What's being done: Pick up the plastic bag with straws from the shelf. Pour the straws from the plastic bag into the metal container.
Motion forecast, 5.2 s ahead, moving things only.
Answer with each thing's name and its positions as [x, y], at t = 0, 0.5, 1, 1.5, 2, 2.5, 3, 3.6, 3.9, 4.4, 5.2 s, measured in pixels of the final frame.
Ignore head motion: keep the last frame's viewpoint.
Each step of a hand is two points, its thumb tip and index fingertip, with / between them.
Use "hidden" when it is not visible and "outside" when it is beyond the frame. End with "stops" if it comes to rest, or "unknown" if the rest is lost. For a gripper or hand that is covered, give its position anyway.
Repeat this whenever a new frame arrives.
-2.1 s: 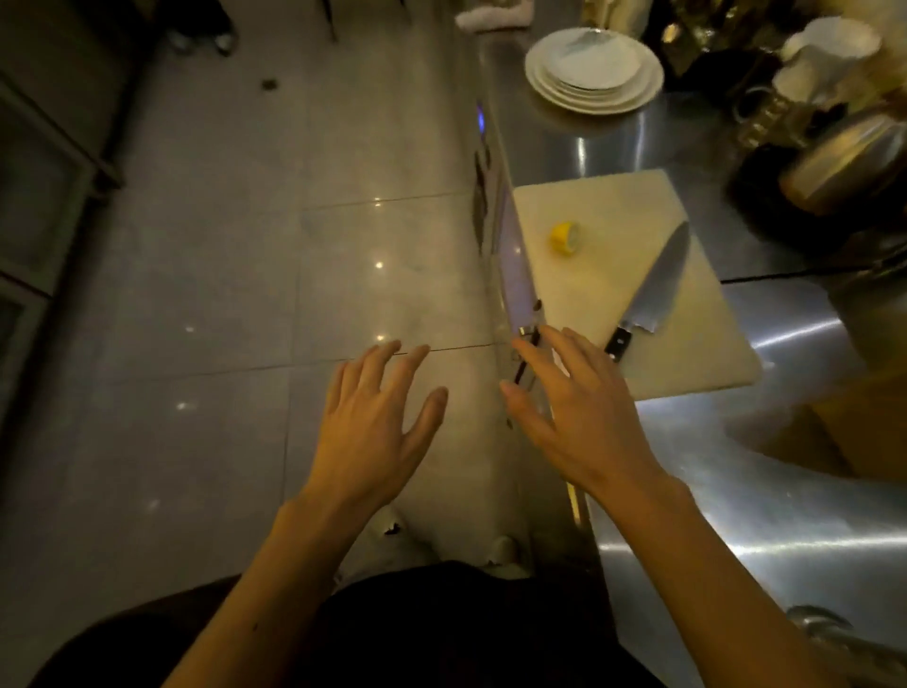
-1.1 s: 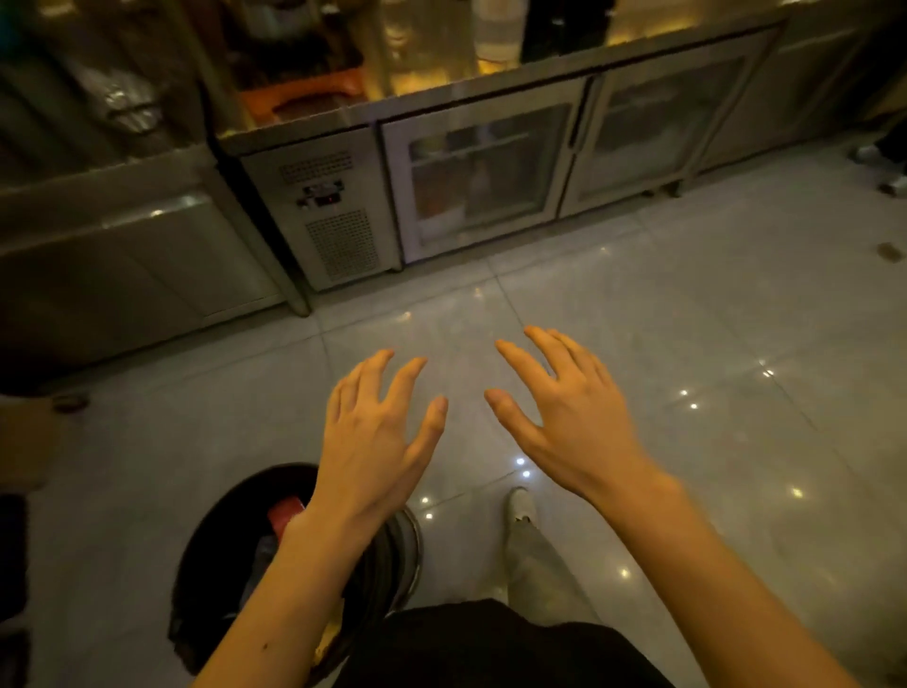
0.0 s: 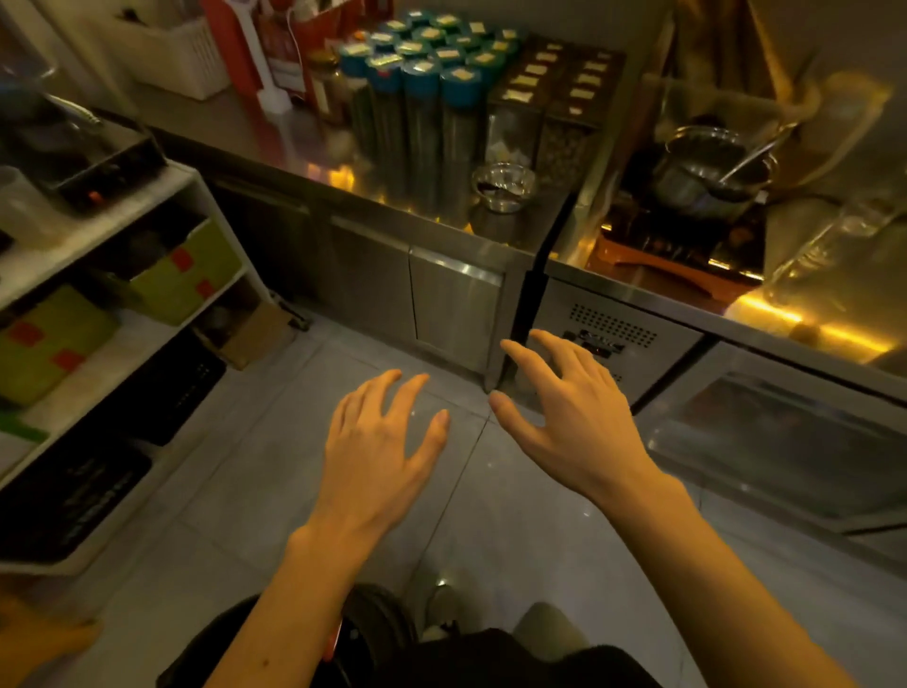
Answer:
left hand: [438, 404]/[419, 365] [461, 173]/[445, 157] [434, 11]/outside outside outside outside outside outside outside outside [768, 164]/[879, 96]
right hand: [494, 388]/[507, 333] [506, 162]/[516, 129] [472, 9]/outside outside outside outside outside outside outside outside [892, 154]/outside

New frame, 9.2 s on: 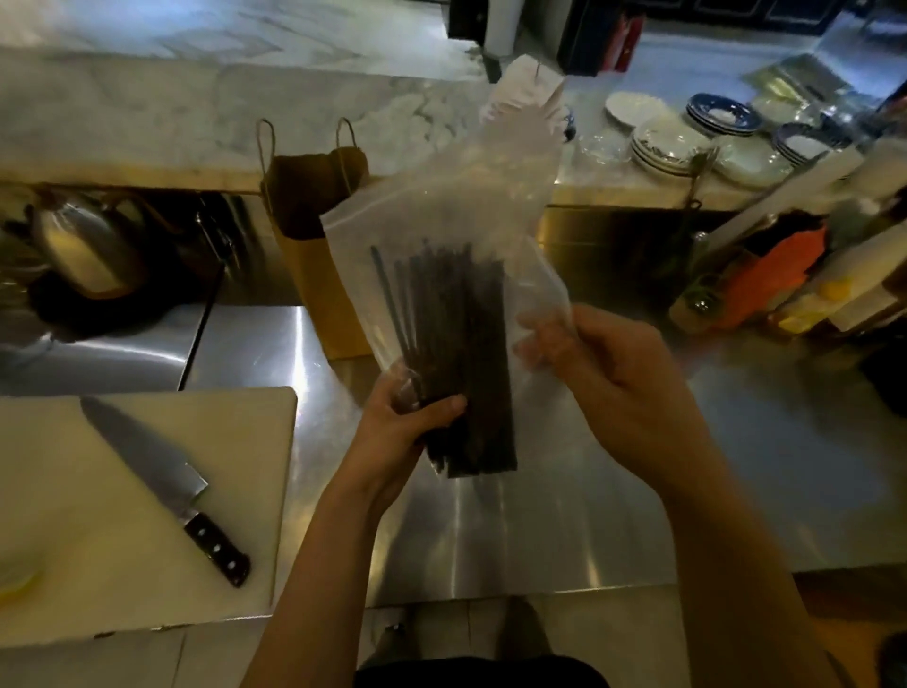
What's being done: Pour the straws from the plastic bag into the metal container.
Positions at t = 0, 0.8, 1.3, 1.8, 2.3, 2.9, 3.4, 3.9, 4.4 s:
clear plastic bag of black straws: [453, 305] [468, 317] [447, 312] [428, 339] [442, 366] [456, 397] [433, 421] [444, 408] [454, 387]
left hand: [466, 412]/[450, 370] [469, 355]/[434, 334] [438, 359]/[424, 329] [423, 376]/[404, 343] [446, 390]/[417, 357] [318, 348]/[334, 342] [330, 341]/[339, 332] [363, 331]/[370, 325] [411, 305]/[416, 338]
right hand: [545, 324]/[522, 334] [567, 277]/[548, 294] [536, 292]/[530, 287] [498, 320]/[496, 313] [491, 288]/[478, 245] [486, 280]/[474, 287] [476, 346]/[454, 351] [466, 349]/[440, 350] [459, 342]/[445, 340]

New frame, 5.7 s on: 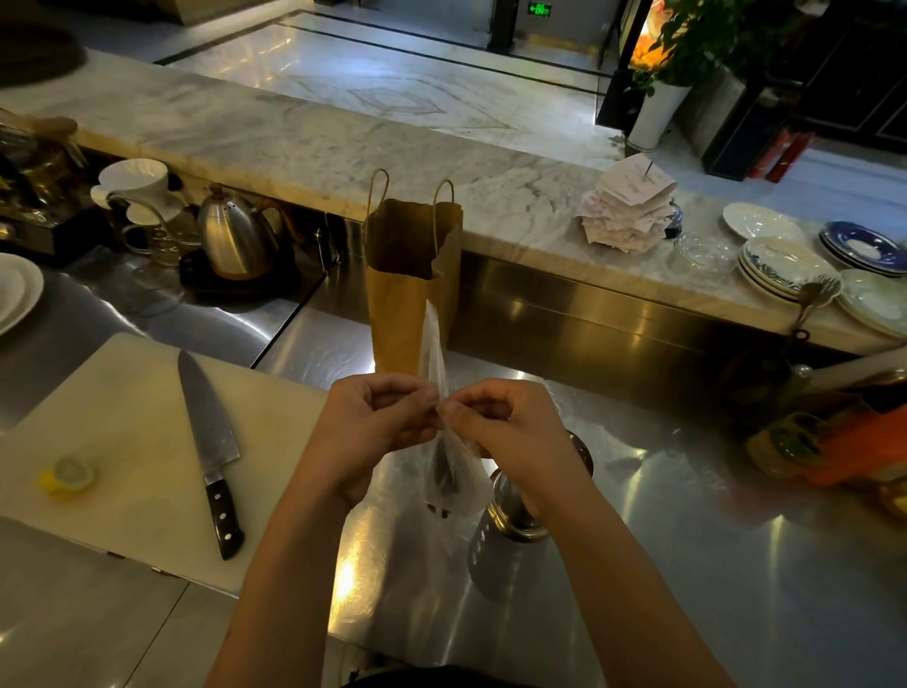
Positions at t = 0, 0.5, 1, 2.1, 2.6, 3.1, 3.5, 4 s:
clear plastic bag of black straws: [448, 440] [450, 434] [451, 424] [463, 415] [464, 408] [455, 415] [458, 407] [462, 413]
left hand: [430, 395]/[437, 391] [449, 406]/[453, 397] [449, 406]/[445, 385] [454, 390]/[449, 379] [454, 407]/[455, 400] [456, 409]/[457, 402] [396, 397]/[404, 385] [375, 371]/[395, 356]
right hand: [445, 403]/[442, 403] [458, 386]/[458, 395] [472, 391]/[462, 395] [493, 382]/[485, 384] [490, 378]/[492, 376] [470, 402]/[471, 394] [531, 391]/[523, 378] [552, 379]/[539, 371]

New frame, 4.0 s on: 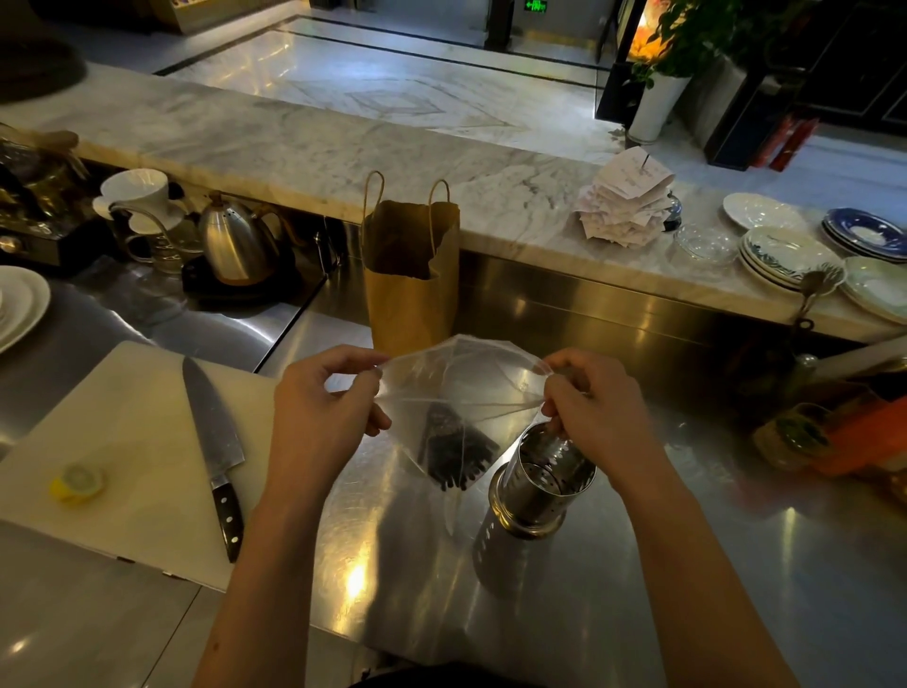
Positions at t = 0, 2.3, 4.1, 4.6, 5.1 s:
clear plastic bag of black straws: [458, 411] [516, 442] [651, 555] [576, 462] [632, 437]
left hand: [369, 372]/[389, 356] [436, 526]/[451, 482] [668, 626]/[635, 542] [566, 483]/[556, 470] [601, 467]/[585, 445]
right hand: [547, 374]/[534, 367] [611, 369]/[566, 358] [798, 603]/[790, 606] [747, 507]/[750, 465] [680, 562]/[670, 512]

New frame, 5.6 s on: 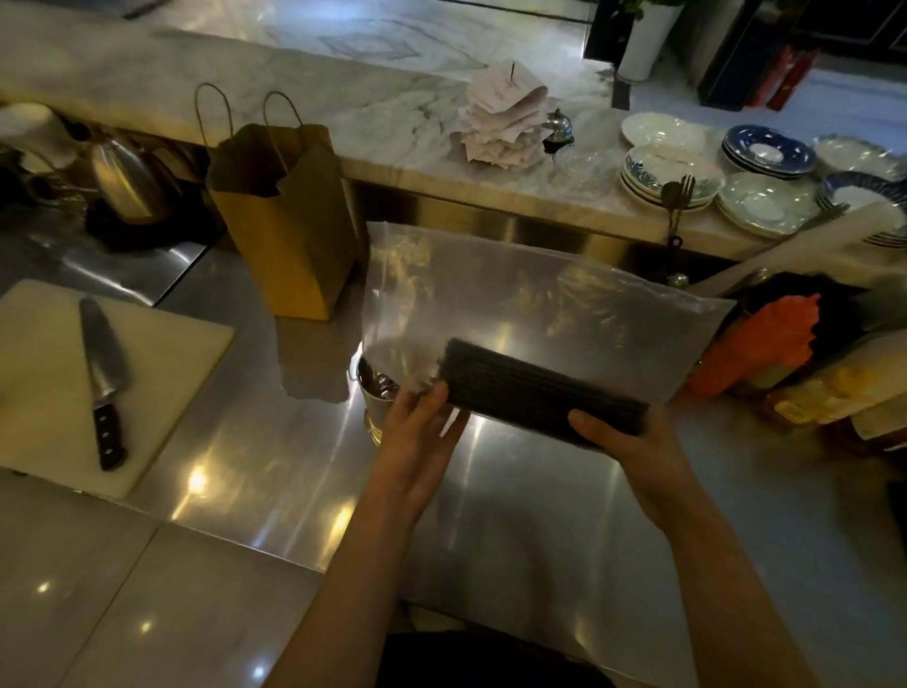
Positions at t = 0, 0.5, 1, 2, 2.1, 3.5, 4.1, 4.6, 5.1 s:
clear plastic bag of black straws: [531, 340] [558, 353] [521, 329] [499, 327] [497, 325] [465, 315] [456, 320] [452, 307] [437, 305]
left hand: [447, 384]/[446, 370] [478, 409]/[485, 393] [460, 389]/[468, 373] [451, 396]/[460, 378] [449, 397]/[458, 379] [443, 395]/[451, 379] [447, 394]/[456, 379] [441, 388]/[451, 374] [437, 385]/[446, 370]
right hand: [577, 421]/[577, 390] [614, 409]/[619, 382] [580, 387]/[582, 356] [560, 383]/[559, 350] [558, 381]/[556, 347] [522, 362]/[525, 328] [514, 362]/[518, 327] [506, 350]/[514, 316] [491, 343]/[499, 314]

